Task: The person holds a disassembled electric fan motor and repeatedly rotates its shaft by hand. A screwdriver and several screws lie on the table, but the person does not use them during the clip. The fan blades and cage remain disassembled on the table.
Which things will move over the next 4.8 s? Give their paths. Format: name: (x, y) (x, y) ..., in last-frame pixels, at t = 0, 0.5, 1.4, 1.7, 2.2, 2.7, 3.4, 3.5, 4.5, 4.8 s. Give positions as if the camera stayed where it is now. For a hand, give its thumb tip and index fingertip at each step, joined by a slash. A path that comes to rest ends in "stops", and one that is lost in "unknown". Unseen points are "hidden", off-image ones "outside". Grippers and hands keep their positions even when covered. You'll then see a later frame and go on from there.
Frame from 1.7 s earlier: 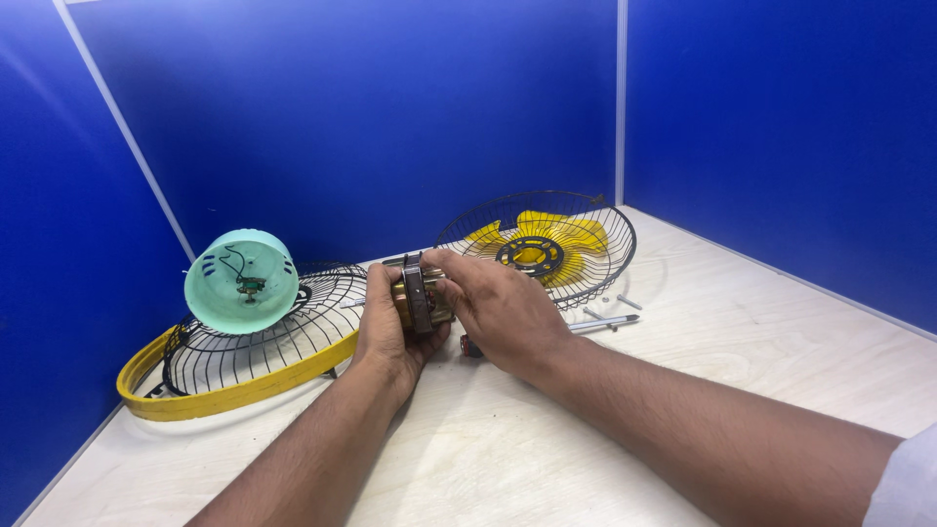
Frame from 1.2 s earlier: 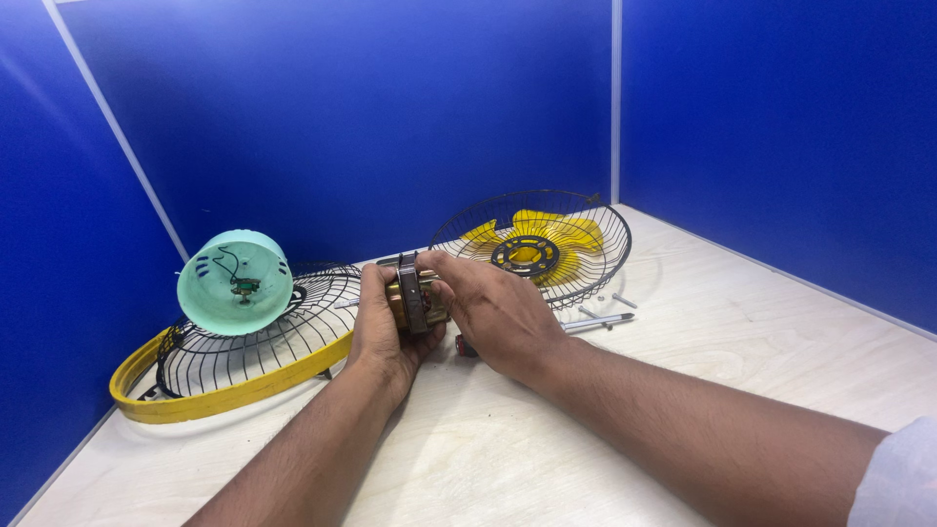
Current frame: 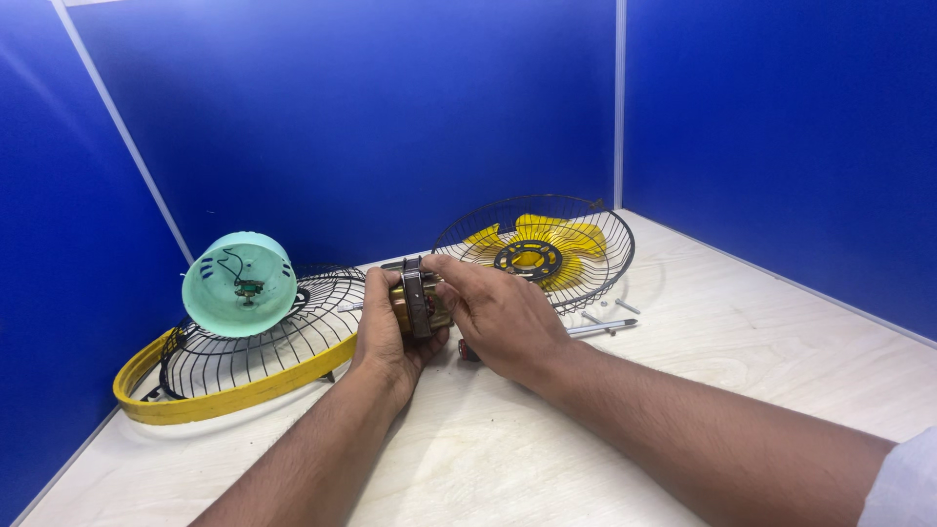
metal fan motor with shaft: (417, 300) (417, 300) (418, 299) (418, 299) (418, 297) (408, 297) (409, 278) (416, 273) (422, 268) (410, 268)
left hand: (394, 271)/(426, 286) (394, 270)/(425, 284) (395, 269)/(430, 283) (395, 269)/(424, 282) (397, 269)/(424, 279) (382, 264)/(407, 277) (368, 247)/(424, 283) (374, 245)/(421, 280) (468, 310)/(398, 235) (458, 304)/(389, 241)
right hand: (441, 286)/(429, 263) (437, 286)/(429, 269) (443, 291)/(432, 266) (439, 283)/(430, 263) (441, 283)/(435, 260) (431, 352)/(423, 263) (410, 322)/(434, 236) (418, 308)/(447, 229) (486, 268)/(472, 203) (480, 256)/(457, 244)

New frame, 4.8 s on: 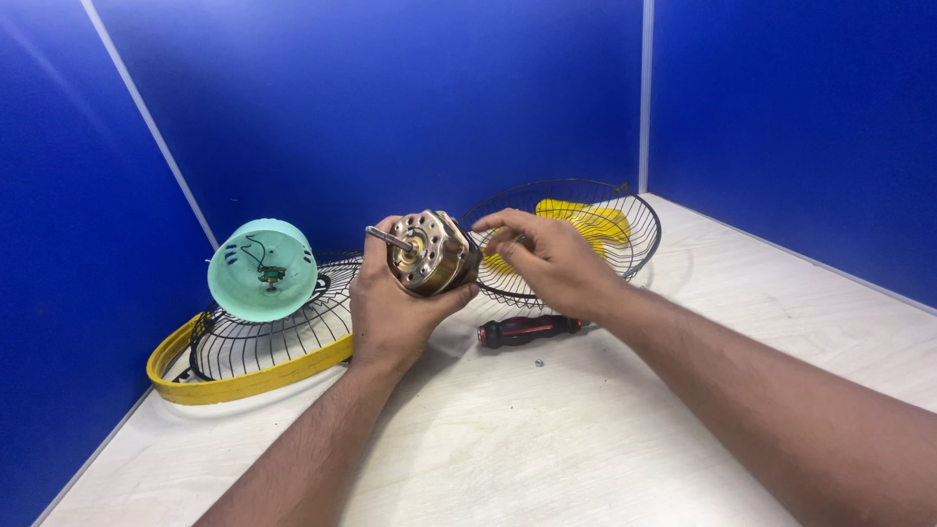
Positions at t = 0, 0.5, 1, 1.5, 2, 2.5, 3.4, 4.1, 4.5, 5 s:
metal fan motor with shaft: (430, 253) (412, 255) (428, 263) (437, 266) (448, 271) (452, 271) (443, 265) (441, 265) (448, 280) (447, 290)
long silver bolt: (654, 293) (654, 293) (646, 295) (550, 237) (486, 250) (477, 259) (471, 245) hidden hidden (445, 250)
left hand: (479, 290)/(410, 226) (457, 291)/(387, 232) (468, 300)/(408, 242) (475, 308)/(416, 245) (482, 315)/(414, 238) (486, 320)/(423, 239) (482, 305)/(428, 244) (471, 267)/(429, 255) (425, 239)/(457, 265) (438, 255)/(453, 271)
right hand: (501, 241)/(478, 229) (651, 271)/(661, 272) (649, 298)/(660, 299) (561, 227)/(553, 210) (500, 250)/(496, 240) (495, 263)/(488, 249) (479, 272)/(482, 266) (452, 324)/(447, 227) (469, 333)/(452, 236) (470, 343)/(445, 231)

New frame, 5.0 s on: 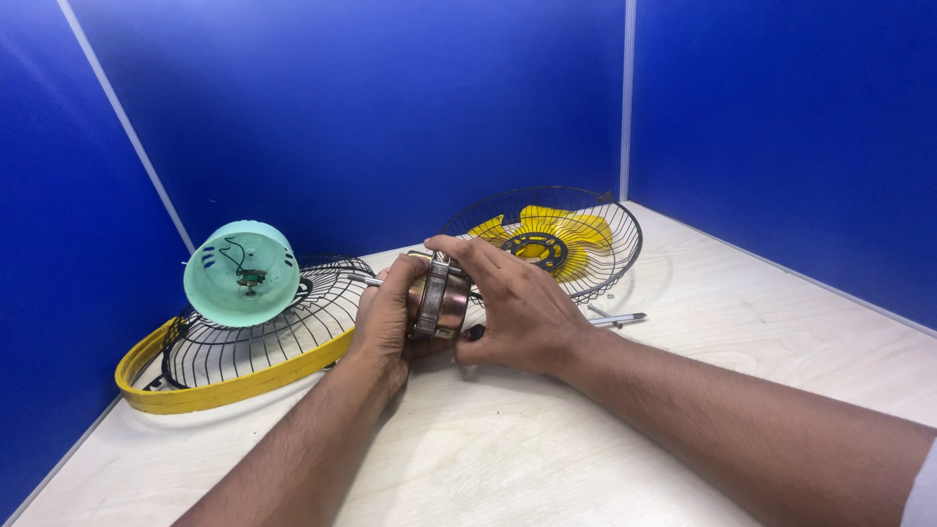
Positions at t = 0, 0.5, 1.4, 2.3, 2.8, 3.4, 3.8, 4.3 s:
metal fan motor with shaft: (433, 297) (407, 292) (410, 294) (422, 294) (423, 295) (422, 295) (425, 296) (435, 296)
long silver bolt: (432, 258) (409, 257) (411, 258) (425, 260) (427, 260) (426, 262) (429, 263) (443, 266)
small silver nut: (521, 369) (521, 369) (526, 373) (486, 275) (483, 271) (483, 268) (474, 270) (468, 269)
left hand: (424, 262)/(439, 278) (392, 260)/(390, 266) (395, 261)/(389, 266) (408, 259)/(403, 267) (410, 261)/(407, 267) (409, 263)/(404, 269) (413, 262)/(407, 269) (422, 262)/(413, 266)
right hand: (456, 350)/(431, 238) (527, 278)/(522, 281) (534, 378)/(534, 373) (492, 275)/(491, 274) (488, 277)/(487, 274) (488, 279)/(485, 271) (477, 279)/(478, 269) (473, 278)/(476, 271)

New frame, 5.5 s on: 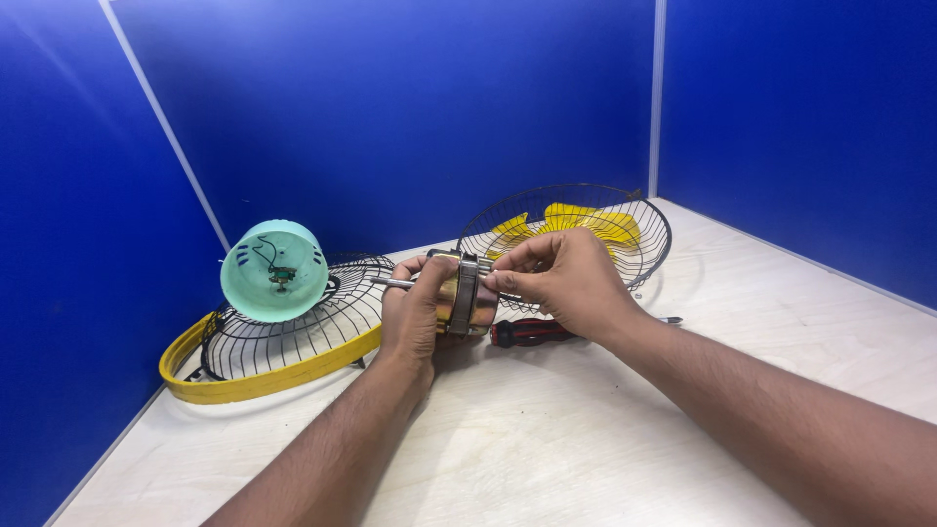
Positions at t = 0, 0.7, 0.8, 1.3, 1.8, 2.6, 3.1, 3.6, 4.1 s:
left hand: (451, 260)/(441, 267) (448, 259)/(435, 264) (450, 257)/(432, 257) stops
right hand: (494, 281)/(499, 278) (499, 267)/(493, 257) (500, 266)/(498, 258) (501, 272)/(500, 269) (499, 264)/(502, 272) (488, 271)/(487, 274) (493, 272)/(495, 260) (492, 268)/(492, 266) (486, 265)/(491, 267)

